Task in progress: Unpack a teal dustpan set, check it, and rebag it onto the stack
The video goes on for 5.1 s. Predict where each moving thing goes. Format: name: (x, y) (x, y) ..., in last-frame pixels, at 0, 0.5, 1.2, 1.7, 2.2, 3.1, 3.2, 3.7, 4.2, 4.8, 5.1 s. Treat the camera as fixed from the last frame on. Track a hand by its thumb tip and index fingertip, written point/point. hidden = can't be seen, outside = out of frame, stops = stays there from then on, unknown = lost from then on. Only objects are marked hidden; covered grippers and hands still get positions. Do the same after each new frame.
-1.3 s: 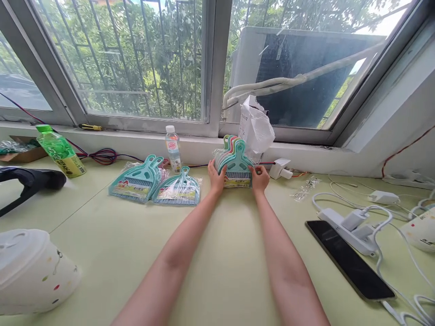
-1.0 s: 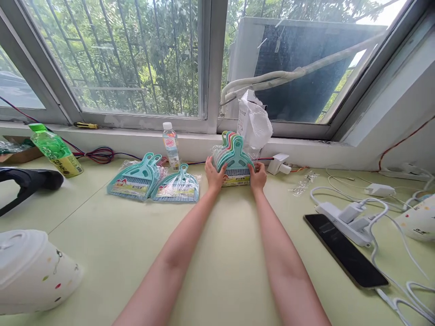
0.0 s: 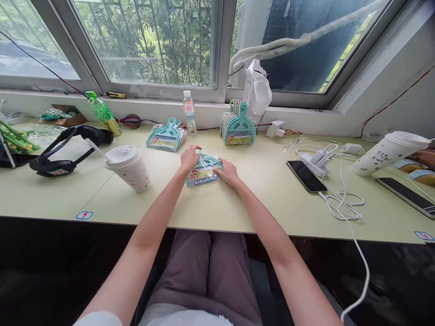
teal dustpan: (203, 169) (215, 162) (209, 148) (214, 157) (227, 151) (212, 164) (214, 166) (224, 173) (207, 163) (216, 173) (216, 173)
small teal brush: (203, 172) (216, 164) (211, 150) (216, 158) (228, 152) (213, 165) (214, 167) (222, 171) (250, 151) (255, 171) (255, 172)
clear plastic bag: (203, 170) (215, 166) (208, 152) (204, 157) (174, 143) (186, 155) stops
colorful paper label card: (203, 176) (217, 168) (214, 159) (219, 162) (230, 154) (307, 170) stops
left hand: (198, 156)/(201, 151) (205, 153)/(204, 149) (195, 147)/(198, 148) (193, 147)/(197, 153) (186, 144)/(195, 148) (203, 151)/(207, 156) (206, 152)/(210, 158) (215, 157)/(219, 161) (198, 151)/(201, 151) (200, 158)/(200, 162) (204, 162)/(202, 167)
right hand: (213, 170)/(217, 160) (229, 156)/(231, 149) (220, 156)/(220, 159) (220, 161)/(225, 158) (233, 156)/(236, 154) (242, 153)/(236, 154) (230, 156)/(226, 157) (220, 160)/(223, 162) (249, 142)/(247, 146) (246, 163)/(252, 164) (249, 163)/(253, 163)

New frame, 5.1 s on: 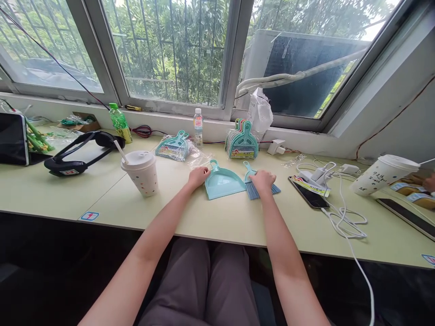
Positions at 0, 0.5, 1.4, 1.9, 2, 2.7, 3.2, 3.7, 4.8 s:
teal dustpan: (224, 183) (235, 189) (235, 187) (236, 185) (234, 184) (236, 192) (224, 185) (225, 183) (219, 168)
small teal brush: (259, 185) (234, 188) (235, 187) (236, 185) (234, 184) (237, 194) (223, 186) (225, 185) (220, 171)
colorful paper label card: (310, 186) (310, 186) (310, 186) (310, 186) (310, 186) (310, 184) (277, 175) (249, 170) (249, 177)
left hand: (210, 171)/(208, 176) (221, 177)/(218, 183) (212, 175)/(220, 175) (212, 175)/(218, 178) (212, 170)/(219, 167) (223, 178)/(211, 165) (212, 172)/(215, 171) (218, 172)/(214, 173) (214, 164)/(210, 159)
right hand: (253, 175)/(256, 176) (227, 179)/(229, 179) (225, 179)/(227, 178) (226, 179)/(226, 178) (225, 177)/(226, 176) (278, 177)/(293, 171) (262, 176)/(266, 167) (249, 174)/(248, 173) (252, 182)/(252, 179)

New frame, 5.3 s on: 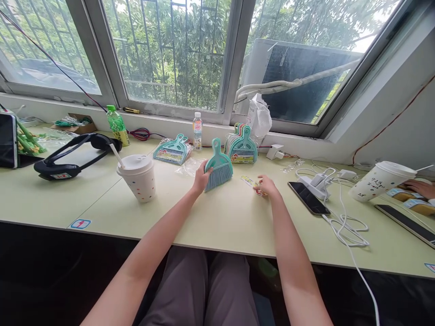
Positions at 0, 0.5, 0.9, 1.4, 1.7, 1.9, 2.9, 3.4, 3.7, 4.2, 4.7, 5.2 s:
teal dustpan: (219, 169) (223, 160) (216, 163) (222, 164) (222, 165) (223, 165) (230, 165) (240, 164) (233, 167) (237, 168) (232, 171) (231, 168)
small teal brush: (219, 172) (223, 161) (217, 165) (222, 165) (223, 166) (224, 166) (230, 166) (240, 165) (233, 168) (238, 168) (232, 172) (232, 168)
clear plastic bag: (190, 167) (190, 167) (190, 167) (190, 167) (190, 167) (190, 167) (190, 167) (190, 167) (199, 170) (196, 174) (196, 172) (184, 156)
colorful paper label card: (252, 184) (249, 177) (230, 171) (227, 175) (226, 175) (227, 175) (233, 173) (241, 170) (235, 173) stops
left hand: (213, 168)/(212, 162) (215, 170)/(215, 162) (210, 162)/(206, 160) (222, 172)/(211, 164) (220, 173)/(212, 162) (221, 173)/(213, 161) (228, 183)/(216, 160) (214, 170)/(207, 154) (207, 178)/(207, 172) (211, 178)/(209, 165) (202, 179)/(207, 177) (182, 166)/(181, 150)
right hand: (253, 188)/(255, 182) (250, 178)/(252, 176) (232, 170)/(235, 173) (227, 172)/(232, 179) (227, 173)/(229, 180) (227, 172)/(226, 171) (234, 173)/(234, 172) (243, 172)/(244, 169) (237, 174)/(238, 172) (240, 174)/(242, 173) (238, 175)/(237, 174) (238, 171)/(237, 170)

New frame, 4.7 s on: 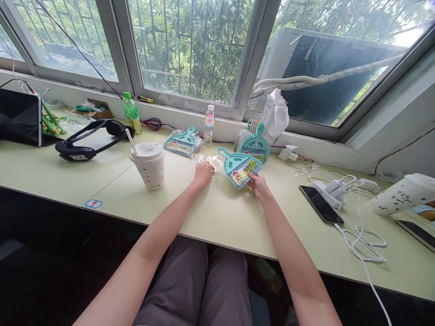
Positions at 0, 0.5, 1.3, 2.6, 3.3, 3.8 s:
teal dustpan: (242, 168) (242, 164) (225, 175) (239, 160) (241, 157) (246, 158)
small teal brush: (243, 168) (243, 165) (227, 175) (239, 162) (242, 160) (245, 161)
clear plastic bag: (208, 164) (198, 147) (194, 150) (235, 150) (242, 150) (253, 151)
colorful paper label card: (245, 171) (248, 169) (232, 178) (242, 168) (244, 169) (245, 172)
left hand: (211, 173)/(215, 172) (192, 158)/(192, 142) (201, 160)/(206, 151) (229, 165)/(234, 170) (239, 172)/(231, 160) (239, 176)/(231, 155)
right hand: (248, 173)/(248, 171) (249, 168)/(248, 166) (232, 174)/(233, 173) (242, 168)/(243, 166) (244, 166)/(244, 167) (256, 162)/(253, 163)

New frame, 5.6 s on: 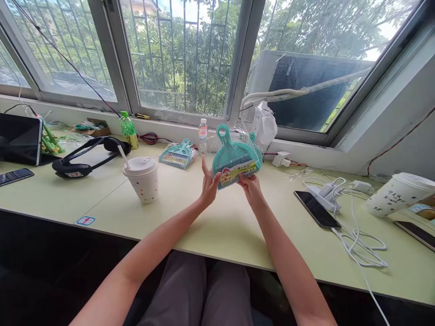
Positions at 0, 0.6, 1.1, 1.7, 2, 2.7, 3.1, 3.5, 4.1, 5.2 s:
teal dustpan: (235, 162) (241, 160) (235, 167) (231, 167) (231, 168) (233, 168) (227, 165) (219, 171) (224, 172) (231, 171)
small teal brush: (235, 165) (242, 162) (235, 169) (232, 169) (232, 170) (234, 170) (227, 167) (219, 172) (224, 173) (231, 173)
clear plastic bag: (233, 156) (241, 157) (235, 167) (230, 170) (231, 171) (233, 172) (227, 168) (218, 172) (223, 173) (231, 172)
colorful paper label card: (237, 172) (243, 168) (237, 175) (233, 176) (233, 176) (235, 177) (229, 174) (219, 175) (224, 179) (230, 179)
left hand: (222, 172)/(203, 156) (231, 178)/(240, 179) (231, 179)/(228, 170) (227, 178)/(223, 170) (228, 179)/(225, 174) (229, 182)/(229, 178) (221, 179)/(221, 172) (211, 177)/(213, 174) (216, 182)/(217, 183) (225, 184)/(218, 164)
right hand: (239, 174)/(241, 170) (245, 173)/(250, 168) (238, 177)/(244, 173) (235, 180)/(239, 176) (236, 180)/(241, 176) (237, 180)/(240, 177) (239, 177)/(239, 178) (241, 179)/(239, 176) (245, 175)/(245, 177) (245, 179)/(244, 178)

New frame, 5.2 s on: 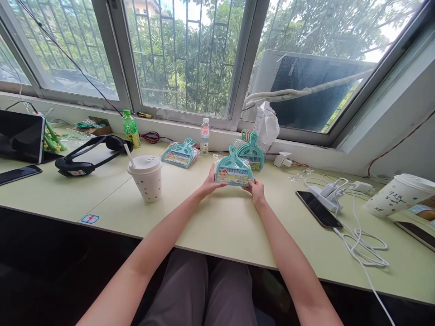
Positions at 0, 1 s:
teal dustpan: (233, 171) (250, 157)
small teal brush: (233, 173) (250, 160)
clear plastic bag: (233, 172) (250, 158)
colorful paper label card: (232, 178) (248, 166)
left hand: (228, 183)/(220, 164) (237, 164)/(238, 163)
right hand: (247, 179)/(246, 177) (265, 169)/(263, 167)

